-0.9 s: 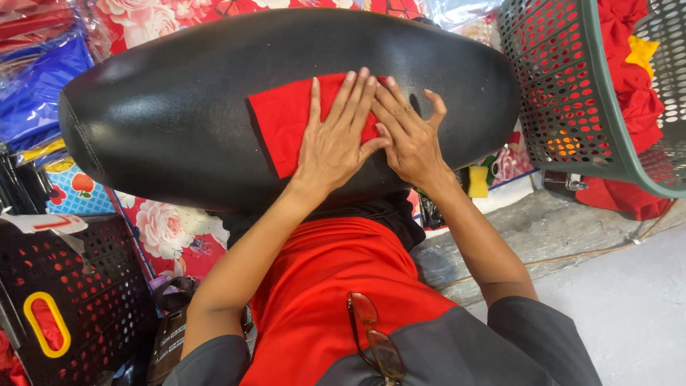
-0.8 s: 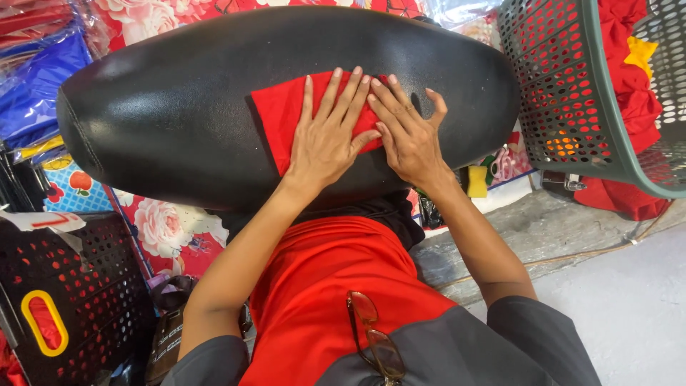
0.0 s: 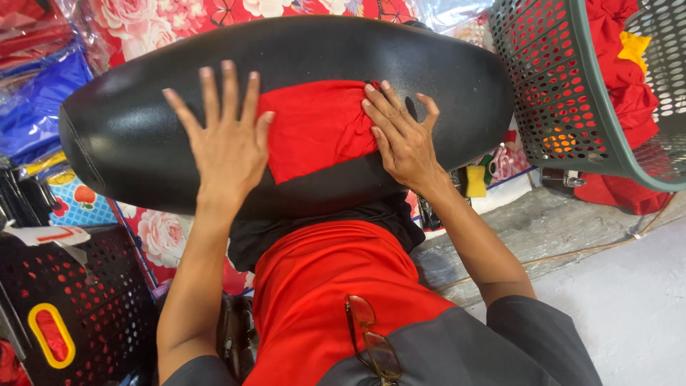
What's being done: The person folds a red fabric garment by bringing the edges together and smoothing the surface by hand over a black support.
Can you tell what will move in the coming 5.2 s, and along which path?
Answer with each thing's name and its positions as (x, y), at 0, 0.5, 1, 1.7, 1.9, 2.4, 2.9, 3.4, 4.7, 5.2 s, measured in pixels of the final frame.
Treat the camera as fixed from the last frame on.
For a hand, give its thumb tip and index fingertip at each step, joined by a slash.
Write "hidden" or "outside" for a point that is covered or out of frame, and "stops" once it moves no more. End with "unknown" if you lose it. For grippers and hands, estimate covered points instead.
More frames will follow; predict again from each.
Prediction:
folded red garment with black trim: (319, 128) (320, 130) (325, 132) (321, 162) (322, 174) (325, 166) (336, 105) (348, 52) (389, 35) (404, 24)
left hand: (272, 114)/(253, 72) (370, 93)/(369, 63) (382, 115)/(371, 88) (387, 132)/(380, 95) (391, 142)/(391, 105) (398, 137)/(393, 110) (401, 83)/(398, 67) (398, 18)/(397, 1) outside/(353, 5) outside
right hand: (377, 124)/(363, 99) (378, 128)/(367, 100) (380, 130)/(395, 115) (377, 147)/(396, 124) (375, 157)/(393, 130) (387, 147)/(420, 110) (395, 111)/(412, 68) (381, 26)/(373, 19) (424, 47)/(444, 39) (437, 37)/(450, 23)

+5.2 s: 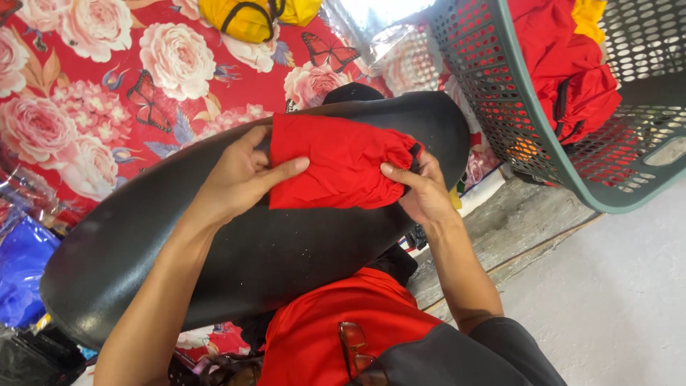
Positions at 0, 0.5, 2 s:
folded red garment with black trim: (341, 162) (394, 145) (394, 162)
left hand: (301, 152)/(295, 124) (361, 56)/(361, 35) (374, 16)/(373, 20)
right hand: (376, 165)/(386, 141) (431, 161)/(438, 142) (432, 162)/(429, 144)

